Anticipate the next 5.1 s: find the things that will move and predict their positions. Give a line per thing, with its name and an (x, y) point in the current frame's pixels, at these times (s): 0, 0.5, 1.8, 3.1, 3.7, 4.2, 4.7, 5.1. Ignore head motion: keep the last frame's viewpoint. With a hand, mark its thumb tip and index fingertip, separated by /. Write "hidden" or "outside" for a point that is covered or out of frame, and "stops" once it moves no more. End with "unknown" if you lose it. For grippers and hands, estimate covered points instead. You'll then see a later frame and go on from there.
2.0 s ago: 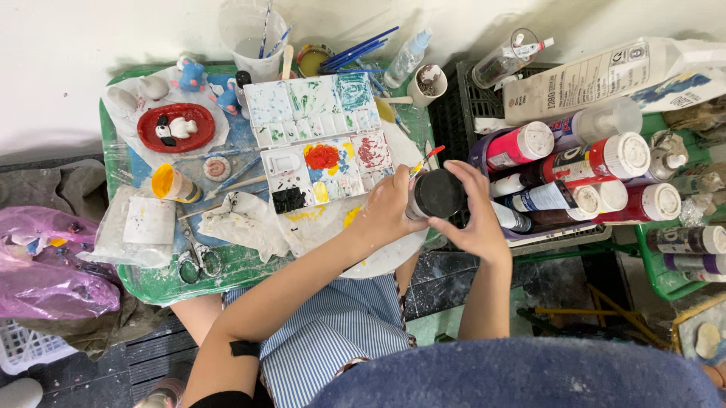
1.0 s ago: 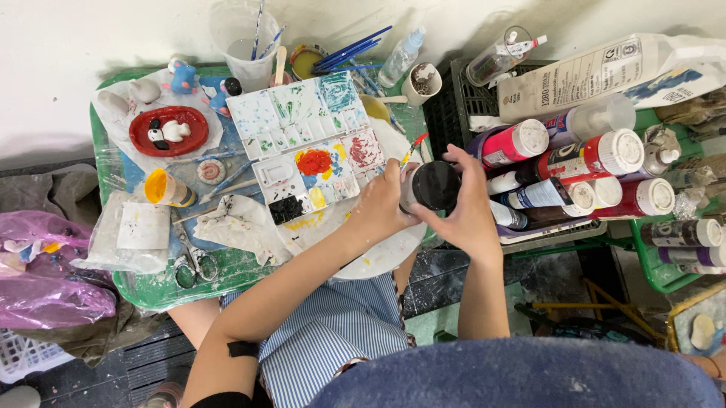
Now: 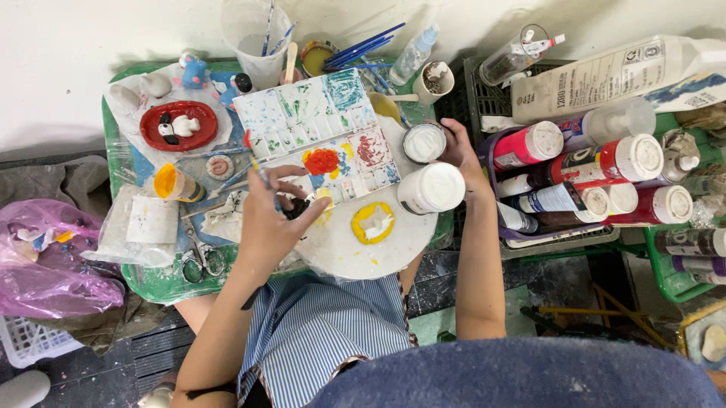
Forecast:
black jar lid: (425, 143) (409, 154) stops
blue paint-stained paintbrush: (260, 170) (265, 179) (361, 174) (376, 179) (358, 183) (330, 217) (306, 227) (296, 231)
white paint-stained tissue: (225, 218) (225, 218) (225, 218) (225, 218) (225, 218) (225, 218) (225, 218) (205, 248)
left hand: (328, 202)/(285, 177) (253, 196)/(259, 186) (275, 206)/(265, 193) (271, 220)/(258, 207) (262, 228)/(250, 216) (241, 259)/(226, 244) (217, 248)/(201, 235) (221, 230)/(203, 221)
right hand: (428, 166)/(441, 118) (482, 150)/(474, 136) (372, 197)/(374, 182) (374, 197)/(378, 183) (370, 200)/(372, 185) (343, 234)/(340, 215) (324, 242)/(316, 226) (318, 247)/(310, 231)

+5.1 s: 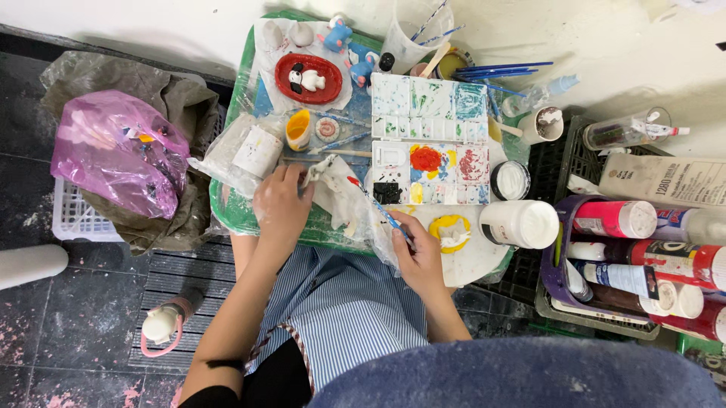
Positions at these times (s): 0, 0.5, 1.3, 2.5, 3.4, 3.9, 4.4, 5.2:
blue paint-stained paintbrush: (380, 210) (373, 210) (457, 227) (439, 237) (452, 235) (449, 236) (441, 226) (350, 226)
white paint-stained tissue: (338, 190) (315, 178) (305, 180) (311, 183) (311, 183) (311, 183) (311, 183) (339, 180)
left hand: (312, 182)/(301, 168) (280, 194)/(267, 163) (276, 199)/(262, 185) (378, 205)/(376, 202) (378, 207)/(374, 203) (378, 207)/(376, 204) (280, 198)/(253, 191) (295, 194)/(292, 196)
right hand: (395, 232)/(392, 215) (392, 234)/(382, 221) (464, 250)/(471, 234) (444, 261)/(448, 246) (458, 256)/(464, 245) (456, 255)/(462, 244) (451, 252)/(454, 242) (372, 245)/(371, 234)

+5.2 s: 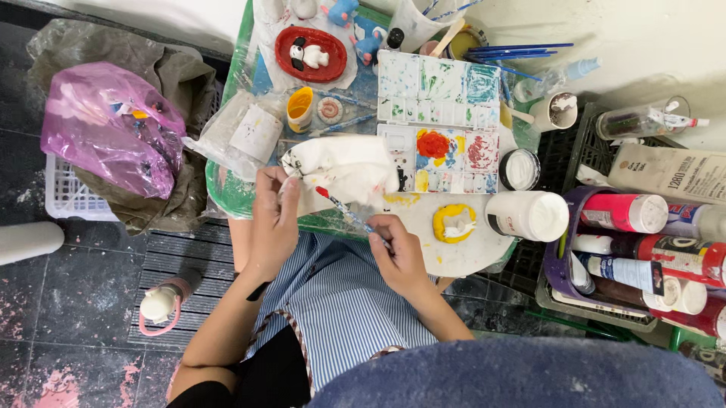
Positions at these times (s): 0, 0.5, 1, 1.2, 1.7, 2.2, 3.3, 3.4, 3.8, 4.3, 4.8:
blue paint-stained paintbrush: (351, 215) (360, 208) (359, 221) (356, 220) (360, 220) (381, 221) (371, 215) (372, 215) (390, 214) (384, 219) (392, 218)
white paint-stained tissue: (340, 168) (354, 162) (353, 166) (350, 164) (352, 163) (323, 155) (338, 157) (337, 157) (343, 164) stops
left hand: (293, 181)/(290, 184) (302, 190)/(317, 170) (329, 193)/(325, 175) (326, 191)/(324, 173) (329, 190)/(329, 169) (303, 181)/(299, 159) (347, 195)/(344, 180) (347, 196)/(343, 181) (339, 195)/(337, 179) (344, 200)/(349, 185) (324, 200)/(340, 182)
right hand: (373, 234)/(372, 223) (375, 228)/(377, 221) (370, 237)/(372, 229) (370, 237)/(371, 233) (373, 237)/(377, 237) (401, 243)/(402, 241) (380, 237)/(385, 226) (384, 236)/(389, 226) (400, 231)/(405, 223) (403, 235)/(401, 232) (408, 237)/(408, 230)

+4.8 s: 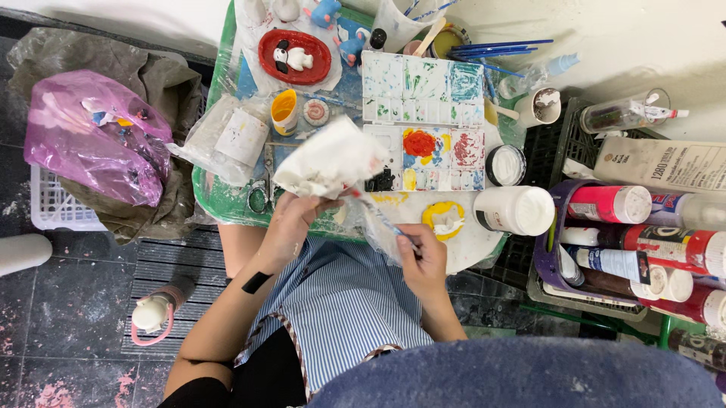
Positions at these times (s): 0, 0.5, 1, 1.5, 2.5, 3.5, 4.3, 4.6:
blue paint-stained paintbrush: (382, 218) (375, 209) (368, 211) (367, 217) (368, 229) (392, 216) (388, 218) (383, 224)
white paint-stained tissue: (331, 159) (346, 169) (356, 197) (357, 207) (364, 203) (350, 210) (361, 204) (354, 212)
left hand: (314, 201)/(329, 183) (320, 213)/(338, 185) (323, 222)/(338, 177) (321, 198)/(339, 192) (323, 202)/(331, 189) (323, 196)/(340, 186) (337, 198)/(347, 193) (336, 202)/(341, 195)
right hand: (399, 235)/(398, 229) (392, 228)/(393, 221) (387, 228)/(388, 221) (387, 234)/(388, 226) (383, 245)/(387, 234) (413, 232)/(413, 222) (407, 232)/(409, 224) (408, 235)/(403, 230)

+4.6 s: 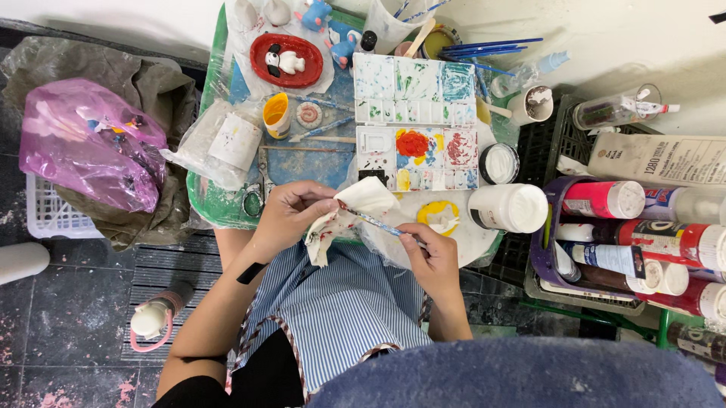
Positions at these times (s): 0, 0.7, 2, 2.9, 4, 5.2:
white paint-stained tissue: (349, 213) (361, 209) (355, 204) (350, 196) (353, 209) (344, 191)
left hand: (331, 204)/(336, 196) (333, 209)/(330, 196) (332, 206)/(320, 183) (341, 204)/(337, 187) (342, 217)/(344, 200) (338, 201)/(337, 187)
right hand: (404, 235)/(399, 230) (401, 231)/(392, 235) (402, 230)/(406, 222) (391, 239)/(390, 239) (394, 239)/(388, 248) (383, 235)/(388, 229)

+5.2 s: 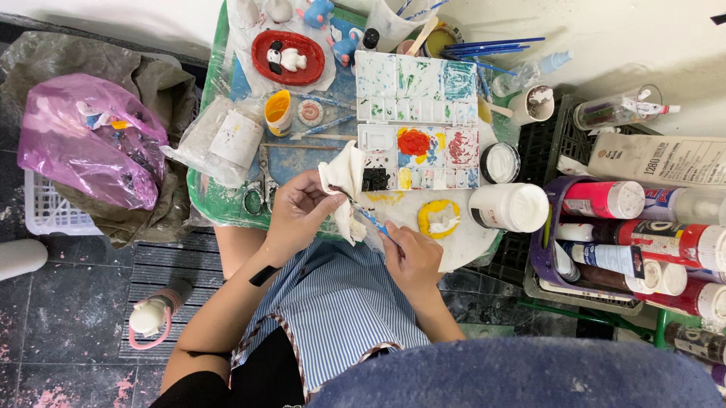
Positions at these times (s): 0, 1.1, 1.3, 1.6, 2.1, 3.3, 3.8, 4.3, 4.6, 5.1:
blue paint-stained paintbrush: (370, 218) (374, 221) (376, 221) (373, 214) (376, 217) (374, 213) (374, 212) (384, 221) (381, 213) (399, 207)
white paint-stained tissue: (345, 188) (345, 188) (348, 195) (351, 196) (350, 195) (317, 199) (302, 177) (291, 176) stops
left hand: (339, 198)/(338, 184) (339, 199)/(334, 176) (339, 201)/(337, 178) (342, 205)/(337, 177) (340, 203)/(338, 183) (304, 187)/(307, 183) (331, 197)/(325, 170) (343, 198)/(349, 182) (332, 185)/(341, 171) (290, 172)/(338, 163)
right hand: (384, 232)/(389, 227) (383, 235)/(389, 229) (387, 236)/(390, 235) (388, 234)/(390, 238) (388, 233)/(389, 234) (399, 228)/(386, 239) (400, 230)/(387, 239) (399, 234)/(399, 229) (399, 231)/(403, 224) (417, 229)/(414, 221)

